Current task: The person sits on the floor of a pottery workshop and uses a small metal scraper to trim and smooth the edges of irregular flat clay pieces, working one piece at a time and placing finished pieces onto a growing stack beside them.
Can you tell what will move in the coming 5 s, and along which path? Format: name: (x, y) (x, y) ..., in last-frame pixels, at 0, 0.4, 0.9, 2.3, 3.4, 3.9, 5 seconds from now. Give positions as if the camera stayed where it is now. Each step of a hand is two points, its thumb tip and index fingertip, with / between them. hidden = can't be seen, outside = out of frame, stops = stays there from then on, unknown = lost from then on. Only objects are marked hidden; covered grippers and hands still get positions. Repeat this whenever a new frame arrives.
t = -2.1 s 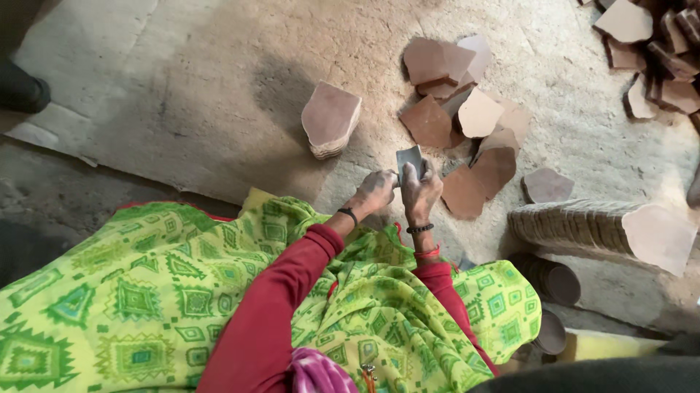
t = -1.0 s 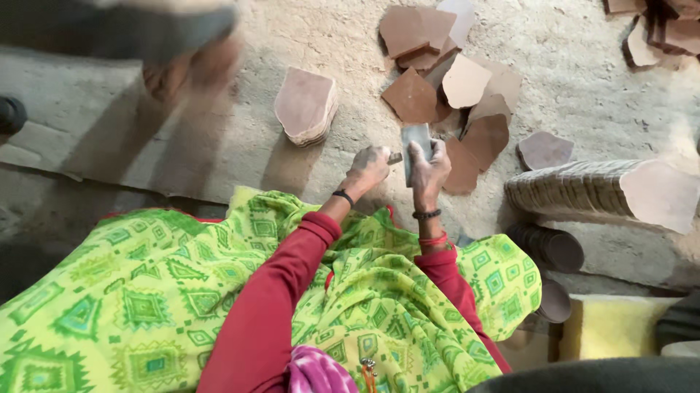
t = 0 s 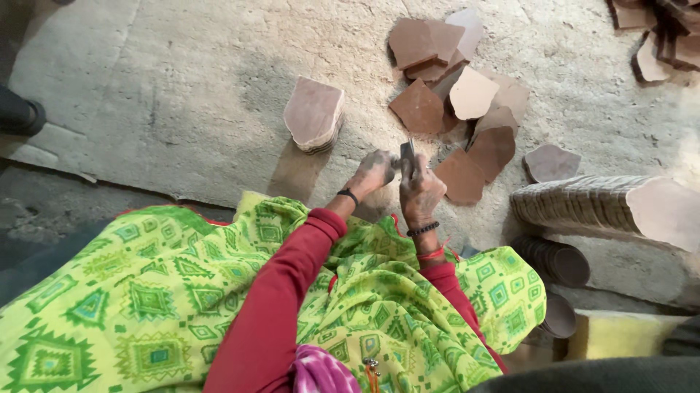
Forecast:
small flat metal scraper: (408, 157) (437, 157) (406, 162) (389, 172) (397, 163) (389, 164) (387, 167)
mauve shield-shaped clay piece: (394, 166) (392, 171) (384, 180) (375, 186) stops
left hand: (392, 167)/(394, 166) (397, 165)/(391, 166) (394, 176)/(394, 176) (368, 189)/(374, 177) (371, 182)/(382, 176) (371, 181)/(378, 177) (368, 185)/(375, 177)
right hand: (406, 154)/(414, 154) (435, 150)/(444, 151) (405, 156)/(408, 160) (388, 164)/(391, 168) (395, 158)/(407, 150) (392, 157)/(399, 149) (392, 167)/(398, 160)

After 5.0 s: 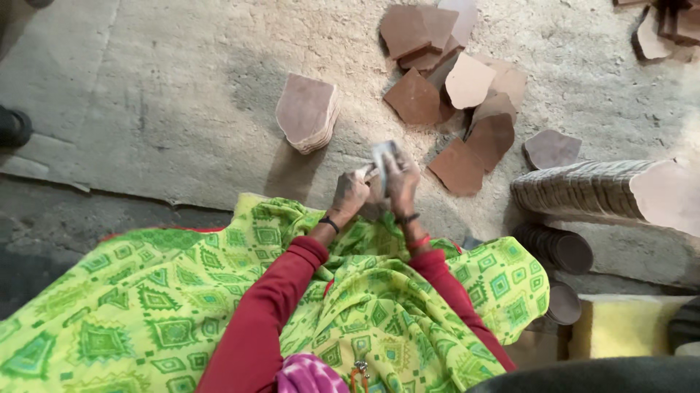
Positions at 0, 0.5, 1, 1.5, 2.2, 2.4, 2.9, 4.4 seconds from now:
small flat metal scraper: (385, 158) (415, 155) (393, 161) (396, 157) (397, 148) (392, 165) (388, 172) (387, 167)
mauve shield-shaped clay piece: (370, 176) (380, 166) (376, 165) (385, 163) (382, 160) (383, 166) (379, 175) (378, 172)
left hand: (366, 177)/(374, 169) (363, 172)/(374, 163) (375, 163)/(379, 159) (384, 161)/(385, 158) (374, 161)/(382, 152) (386, 160)/(383, 161) (381, 173)/(386, 168) (387, 173)/(382, 171)
right hand: (390, 159)/(396, 151) (413, 153)/(423, 142) (386, 173)/(405, 151) (395, 164)/(404, 140) (401, 164)/(402, 141) (394, 175)/(396, 155) (397, 181)/(393, 156) (394, 182)/(392, 152)

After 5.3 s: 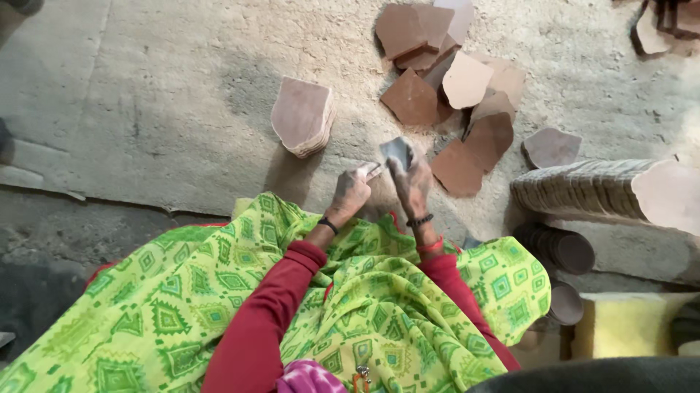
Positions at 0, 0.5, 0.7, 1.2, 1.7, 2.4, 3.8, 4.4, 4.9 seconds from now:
small flat metal scraper: (395, 154) (401, 150) (400, 150) (399, 148) (398, 149) (407, 142) (384, 155) (403, 147) (368, 162)
mauve shield-shaped clay piece: (374, 175) (382, 171) (380, 166) (379, 161) (377, 162) (377, 167) (371, 173) (373, 170) (353, 182)
left hand: (370, 171)/(378, 164) (374, 169)/(385, 163) (372, 162)/(379, 158) (374, 158)/(380, 154) (367, 159)/(375, 153) (360, 165)/(368, 162) (365, 172)/(369, 170) (352, 177)/(366, 166) (347, 183)/(355, 178)
right hand: (392, 158)/(406, 143) (398, 155)/(413, 137) (398, 152)/(414, 135) (397, 149)/(412, 136) (396, 150)/(414, 138) (406, 141)/(419, 133) (384, 160)/(397, 153) (396, 153)/(405, 147) (367, 168)/(379, 155)

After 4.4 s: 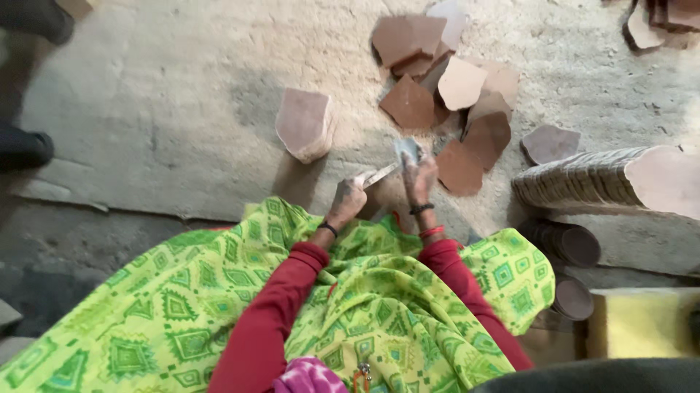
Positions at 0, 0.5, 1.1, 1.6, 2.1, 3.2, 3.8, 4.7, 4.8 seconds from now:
small flat metal scraper: (407, 153) (373, 168) (385, 165) (390, 165) (371, 171) (387, 159) (372, 167) (369, 173) (363, 178)
mauve shield-shaped clay piece: (378, 177) (359, 189) (362, 185) (372, 178) (368, 184) (375, 173) (367, 177) stops
left hand: (359, 184)/(372, 172) (354, 190)/(362, 184) (351, 190)/(364, 176) (365, 191)/(368, 176) (375, 180)/(375, 178) (374, 181)/(373, 178) (370, 175)/(372, 175) (367, 173)/(371, 175) (372, 181)/(375, 179)
right hand: (400, 158)/(409, 152) (372, 174)/(383, 161) (387, 168)/(401, 152) (397, 162)/(392, 161) (384, 191)/(378, 159) (388, 181)/(384, 150) (387, 188)/(386, 155) (387, 193)/(383, 159) (385, 196)/(381, 162)

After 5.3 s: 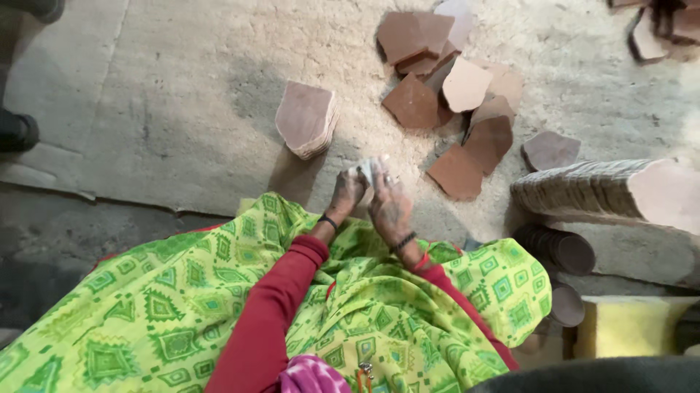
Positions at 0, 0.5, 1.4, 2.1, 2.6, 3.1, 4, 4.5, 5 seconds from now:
small flat metal scraper: (367, 171) (383, 161) (387, 155) (390, 152) (390, 156) (391, 154) (380, 141) (385, 144) (391, 138)
mauve shield-shaped clay piece: (364, 175) (370, 172) (373, 172) (374, 172) (368, 165) (368, 174) (309, 106) (313, 112) (306, 112)
left hand: (362, 171)/(364, 178) (362, 174)/(370, 167) (362, 176)/(368, 171) (366, 178)/(366, 173) (366, 181)/(364, 163) (379, 173)/(346, 140) (318, 109)/(275, 61) (319, 108)/(282, 66) (321, 102)/(295, 67)
right hand: (381, 193)/(382, 159) (386, 182)/(386, 149) (386, 176)/(385, 152) (394, 174)/(394, 152) (395, 170)/(393, 157) (384, 163)/(385, 167) (377, 154)/(383, 135) (379, 157)/(386, 136) (384, 152)/(392, 132)

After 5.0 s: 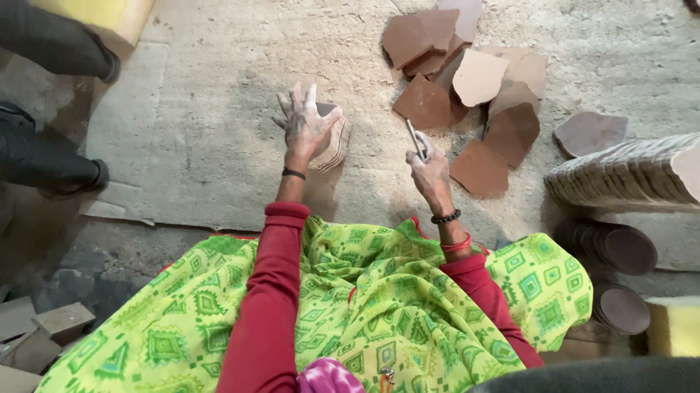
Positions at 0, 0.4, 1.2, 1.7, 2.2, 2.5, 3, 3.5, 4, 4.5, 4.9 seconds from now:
small flat metal scraper: (416, 140) (488, 126) (463, 123) (418, 131) (420, 149) (415, 175) (422, 175) (430, 176) (441, 175) stops
reddish-brown flat clay piece: (422, 103) (422, 103) (426, 149) (410, 164) (418, 163) (426, 164) (428, 168) stops
left hand: (341, 113)/(314, 84) (406, 134)/(402, 112) (425, 142)/(418, 128) (410, 159)/(410, 158) (411, 157)/(415, 163) (412, 173)/(415, 171) (412, 171)/(418, 175) (414, 168)/(420, 171) (416, 168)/(423, 174) (415, 167)/(425, 172) (415, 162)/(422, 168)
right hand: (409, 154)/(416, 133) (476, 133)/(474, 127) (456, 133)/(459, 125) (423, 135)/(414, 135) (422, 156)/(424, 143) (416, 194)/(420, 167) (428, 190)/(427, 169) (435, 189)/(436, 163) (444, 186)/(446, 170) (448, 186)/(448, 179) (448, 184)/(450, 173)

